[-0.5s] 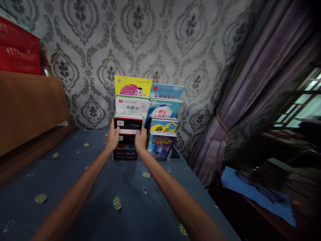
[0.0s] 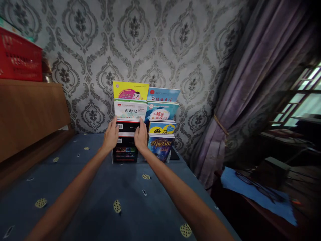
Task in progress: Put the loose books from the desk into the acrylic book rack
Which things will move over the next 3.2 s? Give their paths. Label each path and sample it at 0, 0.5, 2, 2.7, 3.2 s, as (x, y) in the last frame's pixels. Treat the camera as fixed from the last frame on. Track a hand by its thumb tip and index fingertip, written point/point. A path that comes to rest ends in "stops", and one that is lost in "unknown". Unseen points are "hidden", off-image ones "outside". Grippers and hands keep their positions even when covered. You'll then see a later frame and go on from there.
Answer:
left hand: (118, 125)/(118, 115) (119, 118)/(117, 107) (118, 99)/(119, 100) (116, 99)/(117, 98) (127, 106)/(126, 98)
right hand: (138, 126)/(139, 116) (139, 121)/(142, 111) (146, 103)/(145, 101) (149, 105)/(146, 100) (142, 107)/(139, 99)

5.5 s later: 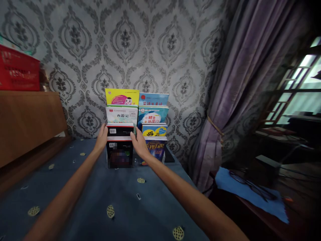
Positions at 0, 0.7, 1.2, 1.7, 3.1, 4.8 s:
left hand: (107, 127)/(108, 121) (108, 125)/(111, 124) (108, 119)/(108, 116) (107, 104)/(110, 107) (108, 102)/(110, 106) (109, 97)/(112, 101)
right hand: (132, 132)/(134, 125) (130, 129)/(131, 123) (129, 124)/(131, 116) (135, 114)/(134, 105) (136, 115)/(132, 105) (141, 100)/(138, 94)

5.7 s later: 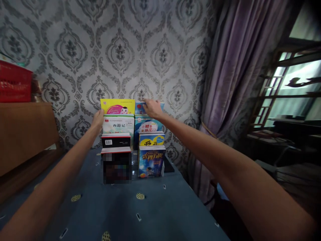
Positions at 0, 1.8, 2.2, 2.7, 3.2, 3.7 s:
left hand: (104, 107)/(107, 111) (140, 124)/(144, 113) (139, 124)/(143, 114) (145, 164)/(138, 150) (145, 166)/(140, 150) (109, 162)/(100, 150)
right hand: (144, 105)/(142, 102) (164, 119)/(162, 115) (163, 122)/(163, 118) (165, 151)/(161, 148) (162, 153)/(161, 149) (130, 168)/(130, 156)

